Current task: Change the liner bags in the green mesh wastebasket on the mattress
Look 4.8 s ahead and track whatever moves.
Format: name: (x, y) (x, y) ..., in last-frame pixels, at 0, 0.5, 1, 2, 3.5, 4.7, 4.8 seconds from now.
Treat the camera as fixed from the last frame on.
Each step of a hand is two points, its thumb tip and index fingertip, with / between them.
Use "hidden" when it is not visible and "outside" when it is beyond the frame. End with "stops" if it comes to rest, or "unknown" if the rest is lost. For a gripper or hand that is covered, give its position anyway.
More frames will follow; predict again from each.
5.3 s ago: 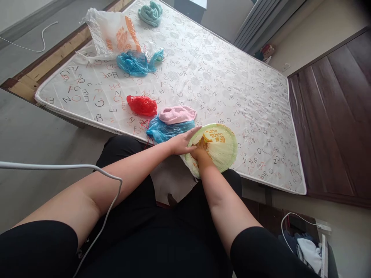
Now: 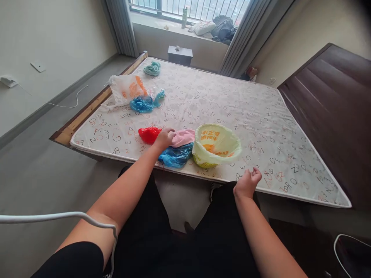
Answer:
green mesh wastebasket: (214, 148) (214, 148) (214, 148) (196, 141) (192, 137) stops
white liner bag with orange print: (216, 143) (216, 143) (216, 143) (199, 137) (195, 135) stops
crumpled red plastic bag: (149, 135) (151, 134) (162, 136) (191, 139) stops
left hand: (174, 135)/(175, 133) (158, 147)/(152, 135) unknown
right hand: (247, 170)/(253, 167) (247, 167)/(248, 166) (245, 167)/(247, 166) (205, 151)/(209, 146) (209, 134)/(210, 132) stops

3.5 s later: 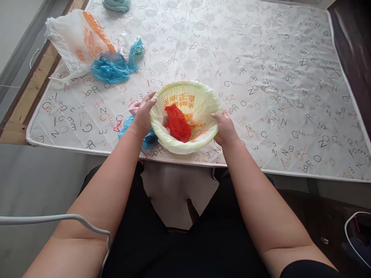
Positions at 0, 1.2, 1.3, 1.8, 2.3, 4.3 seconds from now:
green mesh wastebasket: (186, 117) (189, 117) (189, 117) (187, 118) (187, 118) (190, 132)
white liner bag with orange print: (189, 114) (191, 116) (191, 116) (191, 116) (190, 116) (194, 132)
left hand: (157, 98)/(158, 94) (162, 106)/(161, 104) (163, 104)/(161, 104) (163, 101)/(160, 104) (162, 105)/(159, 105) unknown
right hand: (211, 113)/(213, 108) (214, 112)/(212, 109) (214, 112)/(212, 109) (214, 113)/(211, 109) (213, 113)/(212, 110) (229, 107)/(227, 110)

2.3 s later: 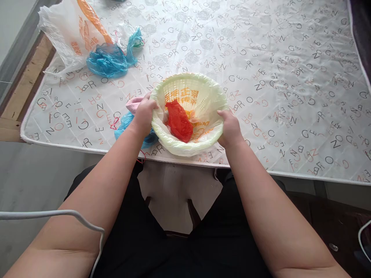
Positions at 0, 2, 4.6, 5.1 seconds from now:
green mesh wastebasket: (188, 115) (191, 130) (187, 156) (192, 152)
white liner bag with orange print: (192, 113) (196, 130) (191, 159) (196, 156)
right hand: (218, 109)/(216, 105) (235, 102)/(233, 106) (209, 123)/(209, 126) (210, 123)/(226, 120)

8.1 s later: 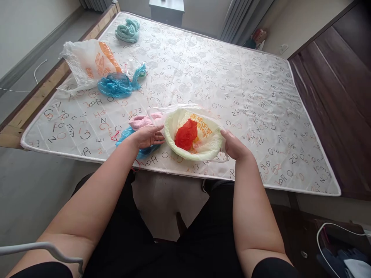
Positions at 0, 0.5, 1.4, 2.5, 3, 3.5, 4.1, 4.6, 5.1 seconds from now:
white liner bag with orange print: (195, 133) (195, 124) (196, 121) (195, 117) (193, 120) (196, 134) (182, 133) (196, 136) (195, 141)
left hand: (166, 126)/(166, 128) (158, 120)/(154, 117) (165, 119)/(163, 114) (158, 120)/(151, 113) (159, 116)/(153, 114) (145, 106)/(160, 116) (184, 129)/(182, 129) (197, 143)/(197, 128) (197, 148)/(200, 149)
right hand: (219, 129)/(217, 129) (246, 130)/(249, 128) (231, 134)/(216, 127) (240, 120)/(238, 125) (244, 122)/(238, 122) (240, 125)/(247, 110) (175, 144)/(172, 141) (210, 122)/(210, 127) (209, 121)/(208, 127)

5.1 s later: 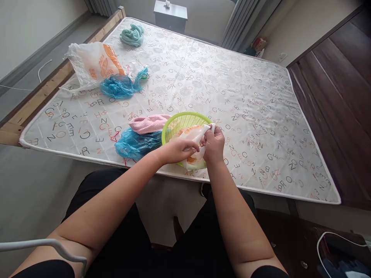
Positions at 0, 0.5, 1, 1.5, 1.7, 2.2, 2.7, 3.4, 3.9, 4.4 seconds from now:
white liner bag with orange print: (194, 144) (186, 149) stops
left hand: (196, 151)/(199, 152) (196, 140)/(192, 145) (190, 128)/(186, 137) (192, 132)/(191, 136) (197, 140)/(190, 147) (192, 130)/(186, 138) (190, 131)/(183, 136) (192, 138)/(190, 134) (188, 141)/(190, 135) (188, 138)/(189, 134)
right hand: (208, 124)/(208, 130) (187, 137)/(183, 138) (187, 138)/(193, 138) (198, 129)/(196, 132) (195, 131)/(191, 131) (195, 135)/(195, 134) (186, 139)/(190, 138) (188, 138)/(193, 135) (190, 136)/(193, 134) (191, 138)/(193, 134)

